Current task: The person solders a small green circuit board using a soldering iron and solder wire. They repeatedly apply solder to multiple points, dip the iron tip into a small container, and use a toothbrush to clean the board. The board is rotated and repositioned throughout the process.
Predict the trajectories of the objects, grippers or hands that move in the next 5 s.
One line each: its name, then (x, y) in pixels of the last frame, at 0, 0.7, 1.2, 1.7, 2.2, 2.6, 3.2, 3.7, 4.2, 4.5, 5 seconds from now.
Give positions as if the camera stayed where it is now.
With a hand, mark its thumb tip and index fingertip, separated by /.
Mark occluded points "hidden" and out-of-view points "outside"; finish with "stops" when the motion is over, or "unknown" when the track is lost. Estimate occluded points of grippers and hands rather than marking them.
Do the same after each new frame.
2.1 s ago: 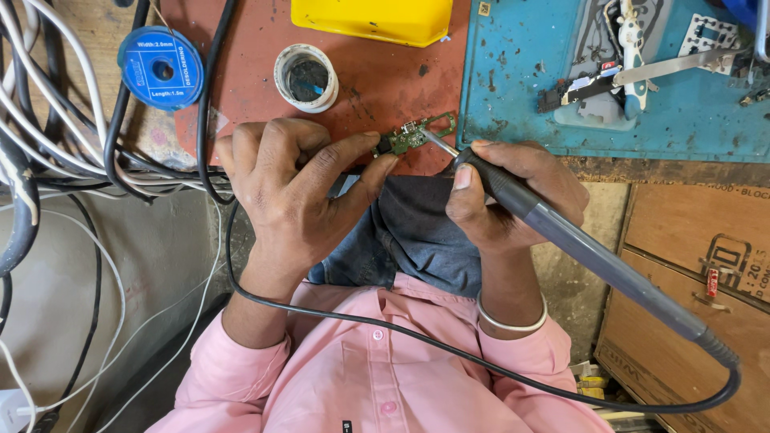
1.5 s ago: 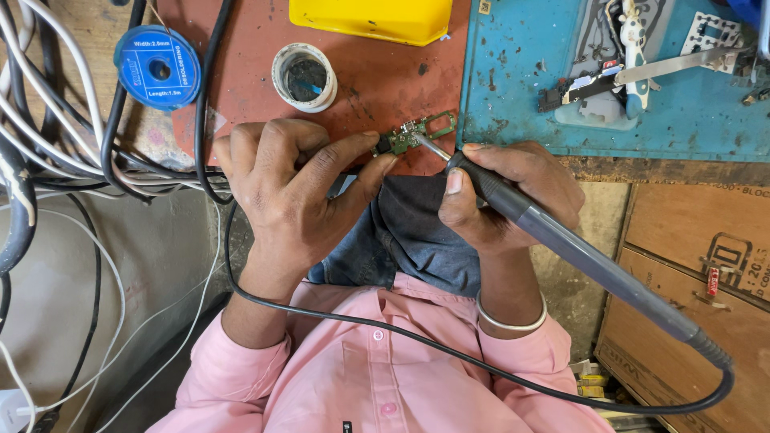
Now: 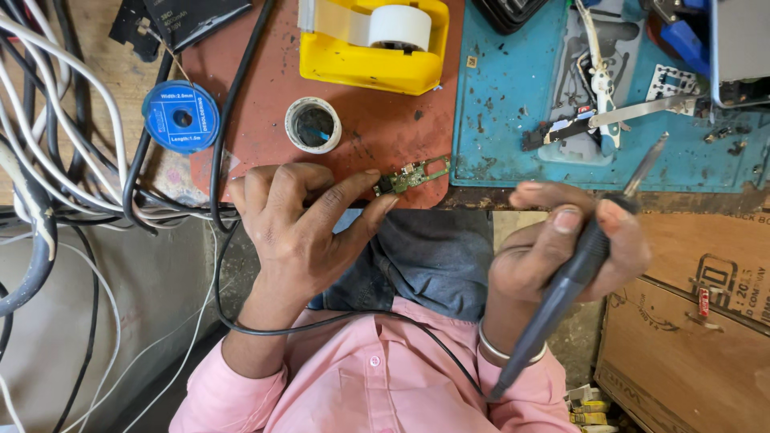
grey soldering iron: (575, 274) (626, 95) (733, 131) (536, 266) (469, 284) (464, 287) (438, 310) (437, 300) (456, 291) (440, 266) (500, 233)
white and blue toothbrush: (598, 70) (605, 35) (713, 22) (508, 201) (469, 211) (467, 212) (440, 226) (447, 221) (462, 216) (456, 187) (521, 144)
small green circuit board: (411, 176) (408, 166) stops
right hand: (576, 216)/(625, 207) (607, 64)/(678, 34) outside (493, 203)/(554, 202) (459, 215)/(492, 222) (457, 211)/(491, 218) (439, 225)/(466, 232) (447, 219)/(473, 222) (449, 230)/(472, 233) (446, 201)/(467, 204) (505, 142)/(536, 169)

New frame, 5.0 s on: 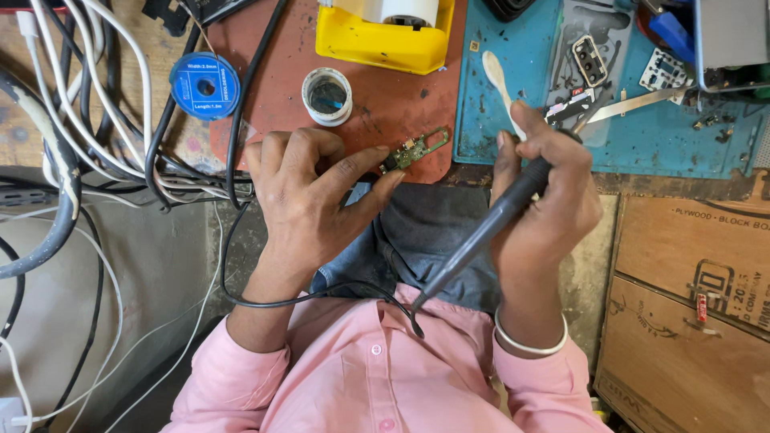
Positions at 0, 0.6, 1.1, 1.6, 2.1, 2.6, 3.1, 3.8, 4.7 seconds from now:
grey soldering iron: (499, 214) (501, 254) (503, 252) (517, 259) (521, 258) (521, 257) (522, 258) (520, 209) (510, 259)
white and blue toothbrush: (520, 129) (497, 111) (497, 111) (497, 111) (497, 111) (497, 111) (497, 111) (503, 131) (474, 199)
right hand: (505, 128)/(534, 151) (455, 196)/(487, 173) (452, 197)/(477, 174) (449, 192)/(475, 179) (449, 182)/(472, 175) (445, 184)/(468, 175) (454, 189)/(475, 177) (497, 129)/(536, 128) (476, 191)/(508, 189)

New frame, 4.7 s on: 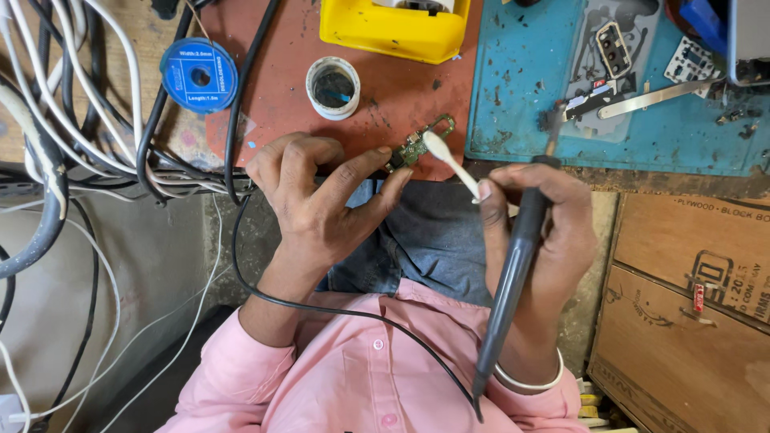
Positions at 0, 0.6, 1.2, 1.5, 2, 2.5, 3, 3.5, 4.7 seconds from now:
grey soldering iron: (520, 259) (488, 252) (510, 248) (524, 240) (568, 260) (519, 257) (515, 252) (514, 251) (505, 259)
white and blue toothbrush: (484, 196) (455, 200) (483, 194) (499, 186) (530, 115) stops
right hand: (486, 187)/(519, 186) (462, 186)/(486, 182) (485, 178)/(513, 182) (513, 169)/(543, 170) (512, 179)/(562, 136) (455, 200)/(481, 180) (453, 193)/(476, 176) (452, 196)/(474, 177) (423, 208)/(444, 182)

